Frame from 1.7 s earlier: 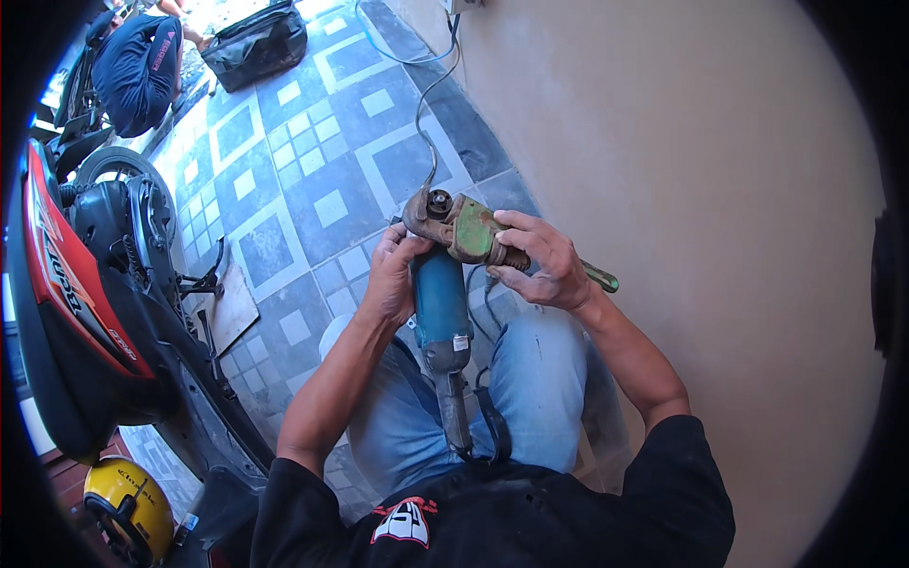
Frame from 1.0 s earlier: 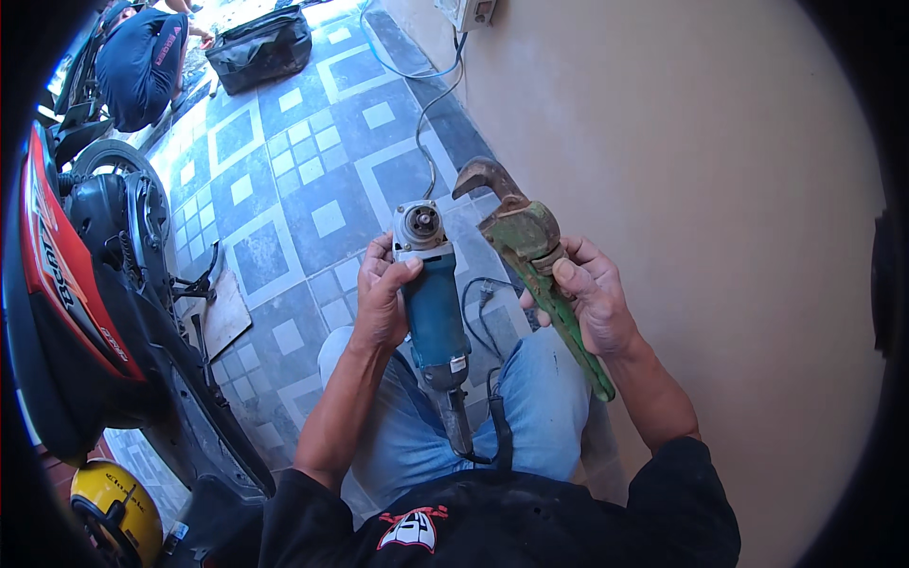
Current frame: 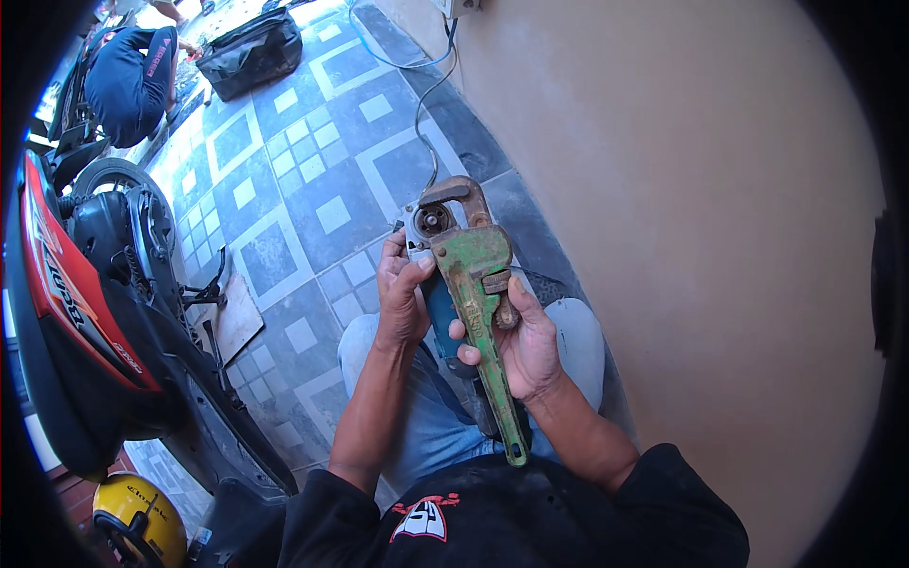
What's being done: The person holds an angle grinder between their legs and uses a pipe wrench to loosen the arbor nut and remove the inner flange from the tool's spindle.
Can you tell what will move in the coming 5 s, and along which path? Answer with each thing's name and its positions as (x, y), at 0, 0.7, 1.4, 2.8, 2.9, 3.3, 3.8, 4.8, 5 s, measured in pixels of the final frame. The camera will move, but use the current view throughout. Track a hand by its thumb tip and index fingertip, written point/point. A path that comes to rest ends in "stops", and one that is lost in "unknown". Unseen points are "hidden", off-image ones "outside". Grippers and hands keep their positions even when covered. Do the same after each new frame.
teal angle grinder: (450, 319) (452, 325) (459, 346) (461, 346) (462, 345) (458, 348) (453, 340) (455, 348) (458, 348)
green pipe wrench: (480, 298) (498, 296) (502, 316) (500, 319) (500, 321) (494, 324) (485, 318) (487, 325) (494, 322)
right hand: (521, 277)/(473, 276) (539, 276)/(489, 290) (541, 292)/(490, 310) (528, 309)/(507, 302) (532, 308)/(502, 310) (532, 304)/(487, 325) (507, 309)/(498, 304) (507, 311)/(495, 311) (514, 311)/(503, 306)

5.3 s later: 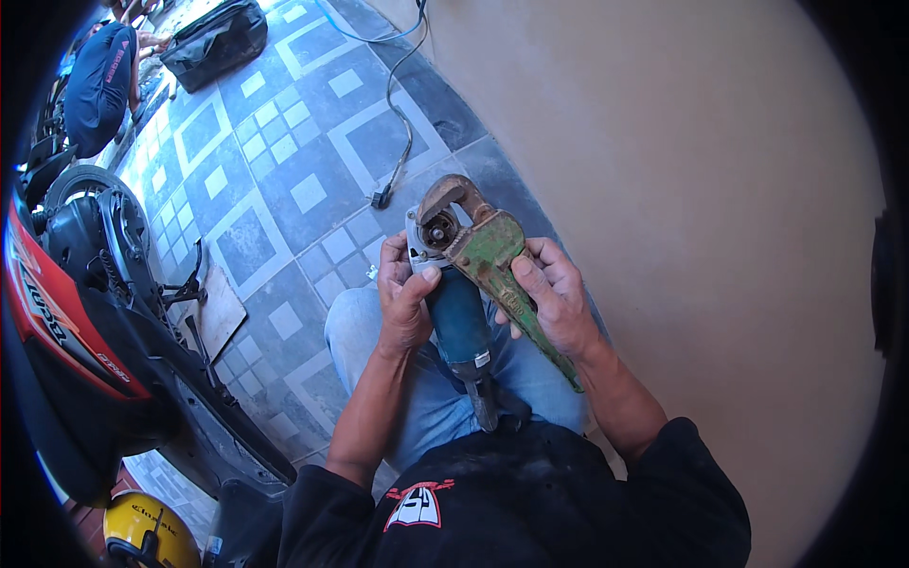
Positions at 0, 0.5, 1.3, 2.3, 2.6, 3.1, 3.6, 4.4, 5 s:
teal angle grinder: (457, 315) (459, 316) (468, 315) (473, 312) (471, 308) (465, 310) (465, 310) (468, 316) (479, 327)
green pipe wrench: (504, 271) (512, 260) (530, 247) (521, 270) (515, 273) (501, 282) (500, 285) (502, 294) (517, 299)
left hand: (433, 271)/(420, 230) (435, 274)/(424, 231) (449, 275)/(438, 231) (456, 262)/(443, 227) (455, 257)/(441, 225) (455, 255)/(439, 224) (452, 256)/(441, 225) (465, 269)/(442, 237) (490, 278)/(448, 245)
right hand: (523, 256)/(509, 252) (527, 243)/(512, 240) (540, 238)/(533, 229) (529, 260)/(523, 257) (528, 266)/(520, 261) (508, 275)/(504, 268) (491, 290)/(493, 276) (520, 286)/(504, 285) (538, 291)/(520, 290)

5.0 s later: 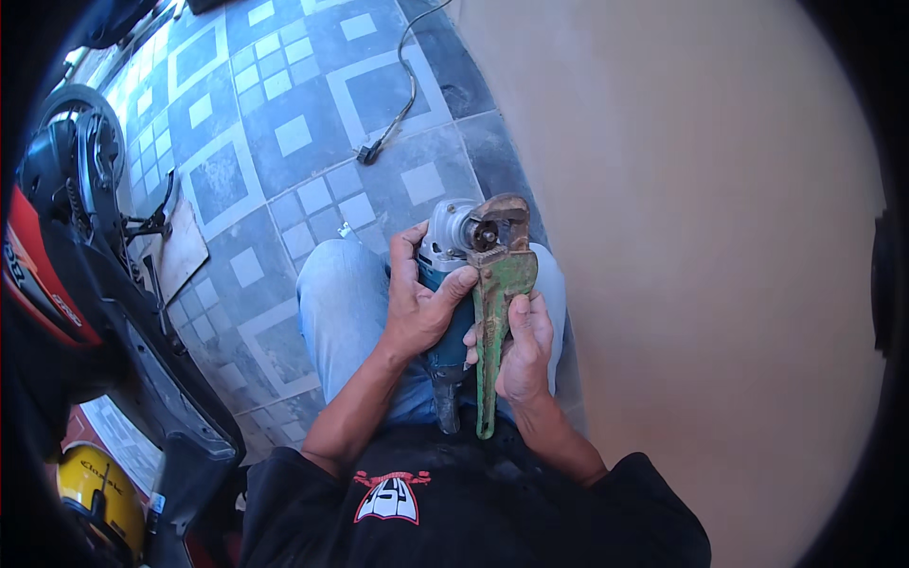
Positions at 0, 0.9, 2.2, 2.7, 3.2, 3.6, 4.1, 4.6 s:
green pipe wrench: (497, 298) (493, 295) (494, 297) (497, 290) (503, 282) (519, 256) (512, 267) (490, 296)
left hand: (474, 272)/(433, 224) (467, 270)/(425, 226) (462, 265)/(432, 224) (453, 265)/(431, 223) (445, 261)/(433, 226) stops
right hand: (522, 295)/(502, 288) (521, 293)/(500, 284) (516, 295)/(504, 286) (517, 286)/(509, 272) (489, 295)/(514, 258) (502, 274)/(525, 234) (499, 284)/(526, 250) (495, 302)/(504, 283)

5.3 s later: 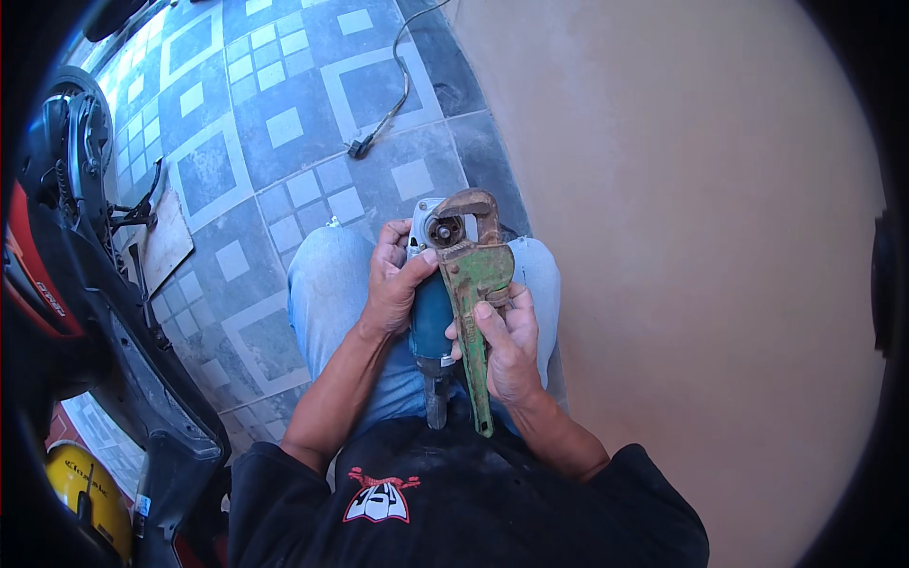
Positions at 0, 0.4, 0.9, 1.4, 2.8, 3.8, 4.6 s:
green pipe wrench: (474, 293) (479, 291) (480, 292) (481, 291) (520, 248) (520, 233) (514, 217)
right hand: (483, 304)/(486, 282) (486, 301)/(486, 283) (490, 293)/(488, 285) (497, 292)/(489, 287) (526, 250)/(530, 234) (524, 235)/(530, 228) (512, 230)/(524, 213)

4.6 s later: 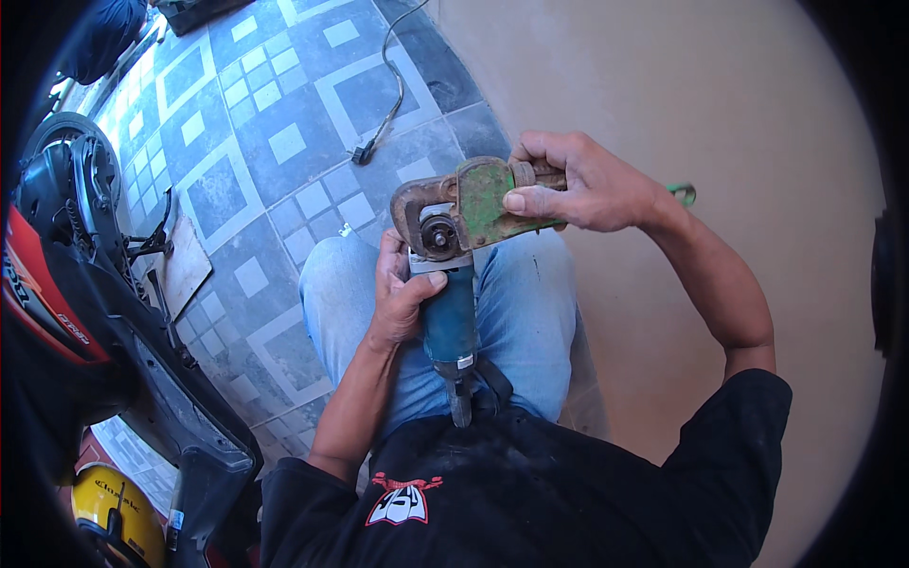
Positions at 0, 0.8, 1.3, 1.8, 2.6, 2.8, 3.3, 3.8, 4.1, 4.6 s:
green pipe wrench: (511, 199) (521, 230) (517, 197) (506, 183) (514, 215) (517, 217) (527, 191) (494, 160) (513, 165) (510, 271)
left hand: (444, 275)/(426, 224) (445, 268)/(427, 219) (450, 272)/(429, 217) (450, 276)/(427, 215) (442, 270)/(422, 223) (444, 270)/(424, 223) (459, 270)/(438, 225) (453, 278)/(435, 222) (448, 269)/(429, 216) (448, 257)/(426, 219)
right hand: (510, 211)/(523, 194) (519, 231)/(531, 222) (515, 210)/(529, 182) (503, 203)/(513, 167) (516, 214)/(527, 206) (522, 237)/(525, 206) (540, 214)/(528, 166) (521, 174)/(491, 139) (535, 191)/(519, 148) (481, 288)/(502, 265)

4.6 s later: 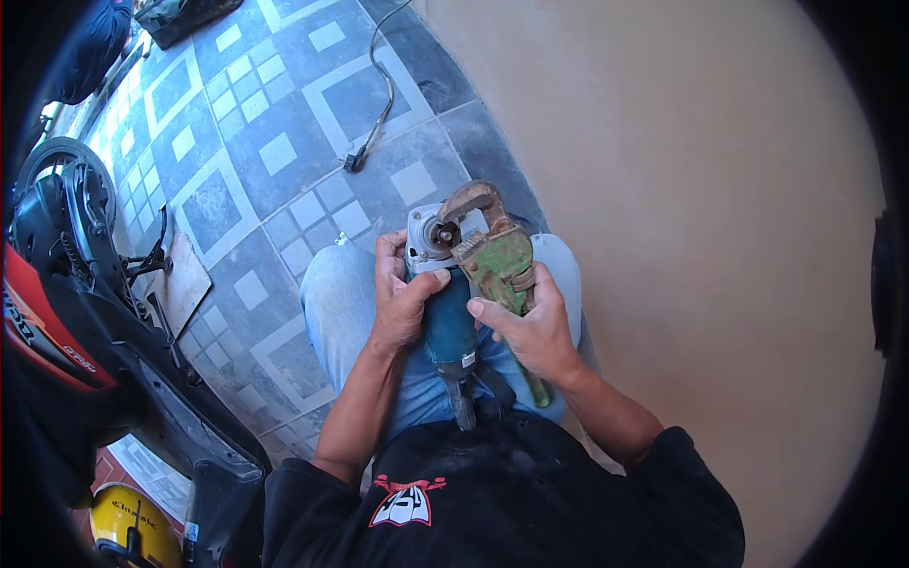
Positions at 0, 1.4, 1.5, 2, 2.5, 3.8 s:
green pipe wrench: (504, 284) (491, 287) (492, 285) (499, 281) (508, 255) (510, 257)
right hand: (475, 304)/(497, 276) (470, 297)/(481, 280) (472, 295)/(482, 280) (482, 290)/(490, 270) (497, 273)/(508, 246) (523, 235)/(522, 241)

